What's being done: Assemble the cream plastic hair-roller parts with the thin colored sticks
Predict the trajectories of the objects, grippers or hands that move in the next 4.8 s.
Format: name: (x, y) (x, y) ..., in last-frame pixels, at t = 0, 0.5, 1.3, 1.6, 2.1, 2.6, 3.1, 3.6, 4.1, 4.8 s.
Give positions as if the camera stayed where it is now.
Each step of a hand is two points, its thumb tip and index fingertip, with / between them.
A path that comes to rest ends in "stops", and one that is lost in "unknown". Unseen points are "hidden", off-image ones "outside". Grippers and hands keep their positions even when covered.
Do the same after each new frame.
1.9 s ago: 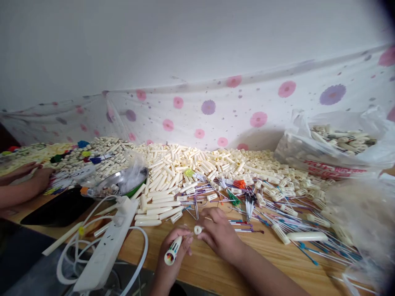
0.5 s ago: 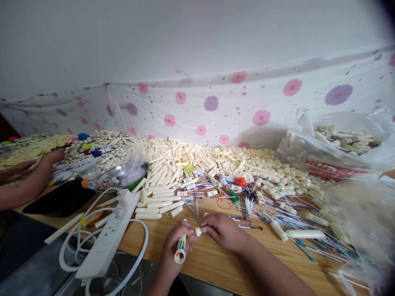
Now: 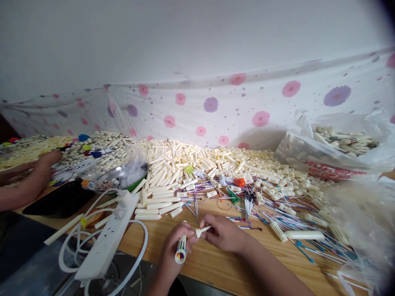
left hand: (195, 238)/(194, 240) (196, 238)/(195, 240) (194, 234)/(195, 235) (194, 233)/(194, 236) (193, 231)/(192, 237) (192, 230)/(191, 236) (193, 233)/(192, 234) stops
right hand: (204, 235)/(201, 231) (203, 236)/(201, 235) (202, 227)/(204, 233) (200, 230)/(201, 232) (201, 231)/(199, 230) (202, 230)/(199, 228) (200, 229)/(199, 229) (200, 227)/(205, 235) (202, 237)/(198, 228) (201, 232)/(200, 232)

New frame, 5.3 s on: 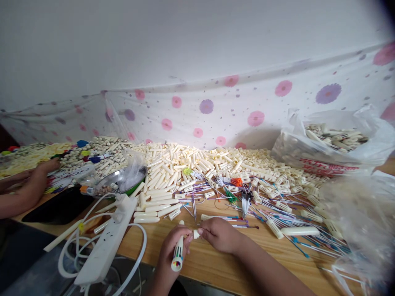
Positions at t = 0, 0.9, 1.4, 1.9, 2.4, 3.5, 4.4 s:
right hand: (199, 231)/(203, 240) (198, 232)/(202, 238) (199, 234)/(197, 232) (198, 234)/(200, 237) (198, 232)/(197, 229) (195, 241)/(194, 231) (194, 240)/(194, 232)

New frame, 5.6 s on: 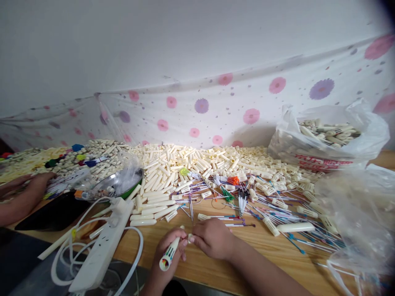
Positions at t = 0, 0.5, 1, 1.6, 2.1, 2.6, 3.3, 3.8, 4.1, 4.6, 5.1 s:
cream slotted tube with colored sticks inside: (171, 251) (170, 249) (173, 252) (172, 250) (172, 248) (173, 250) (173, 252) (171, 249) (170, 250) (170, 251) (175, 241)
small cream plastic cap with stem: (191, 238) (191, 237) (192, 241) (191, 234) (191, 232) (192, 234) (191, 235) (192, 233) (192, 231) (190, 234) (195, 227)
left hand: (185, 240)/(185, 241) (186, 237)/(187, 241) (188, 237)/(188, 244) (186, 235)/(187, 237) (186, 233)/(186, 233) (188, 236)/(188, 235) (186, 238)/(186, 237) (185, 236)/(186, 235) (185, 236)/(185, 235) (185, 237)/(186, 236) (182, 227)/(183, 223)
right hand: (191, 241)/(196, 240) (187, 245)/(192, 237) (190, 235)/(195, 238) (191, 240)/(190, 233) (192, 238)/(190, 231) (193, 238)/(190, 232) (192, 239)/(190, 233) (190, 240)/(190, 233) (190, 238)/(189, 230) (192, 239)/(188, 232) (198, 235)/(190, 224)

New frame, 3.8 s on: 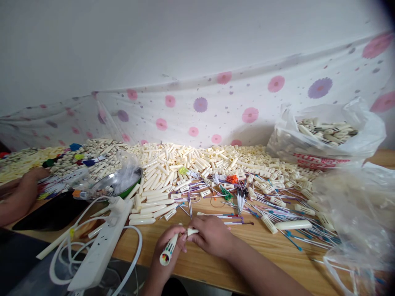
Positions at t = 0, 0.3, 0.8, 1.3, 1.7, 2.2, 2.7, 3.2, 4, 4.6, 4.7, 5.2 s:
cream slotted tube with colored sticks inside: (170, 247) (169, 248) (169, 249) (174, 239) (178, 236) (178, 238) (178, 238) (178, 238) (179, 239) (184, 233) (185, 230) (187, 227)
small cream plastic cap with stem: (191, 232) (191, 230) (189, 232) (194, 226) (188, 241) (184, 244) (181, 246) (183, 249) (182, 245) (190, 235) (192, 231) (195, 229)
left hand: (184, 235)/(185, 234) (184, 235)/(184, 233) (184, 236)/(184, 235) (181, 226)/(182, 222) (183, 231)/(184, 223) (185, 231)/(186, 228) (184, 232)/(185, 229) (185, 233)/(187, 231) (187, 236)/(188, 232) (185, 237)/(189, 229) (186, 235)/(189, 228) (185, 230)/(188, 225)
right hand: (189, 238)/(189, 231) (189, 237)/(188, 228) (191, 238)/(187, 230) (196, 233)/(188, 223) (191, 244)/(181, 235) (187, 248)/(176, 239) (185, 249)/(175, 243) (185, 253)/(178, 246) (179, 271)/(179, 242) (188, 243)/(196, 236) (191, 238)/(199, 234) (198, 234)/(202, 231)

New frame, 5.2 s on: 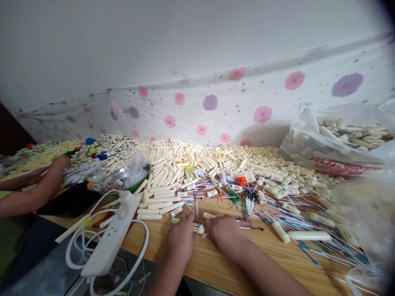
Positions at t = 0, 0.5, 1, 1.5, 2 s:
right hand: (204, 234)/(208, 231) (202, 234)/(207, 236) (200, 237)/(206, 235) (199, 238)/(205, 240) (203, 237)/(205, 240)

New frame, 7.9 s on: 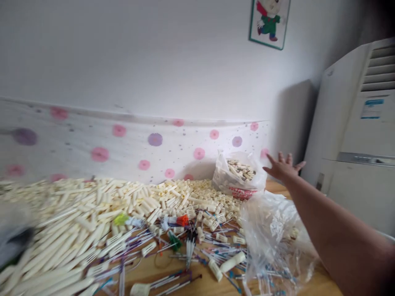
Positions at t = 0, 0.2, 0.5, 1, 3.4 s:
right hand: (261, 165)/(266, 155) (250, 165)/(259, 152) (210, 186)/(215, 166) (181, 214)/(182, 199) (141, 213)/(145, 210)

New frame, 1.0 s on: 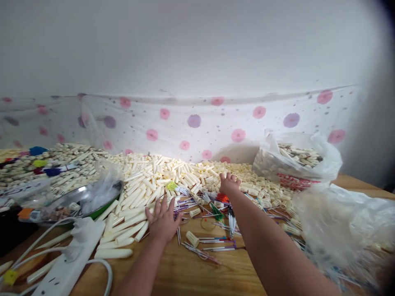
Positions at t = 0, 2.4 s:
left hand: (179, 211)/(173, 199) (177, 205)/(179, 208)
right hand: (220, 189)/(220, 176) (185, 182)/(188, 180)

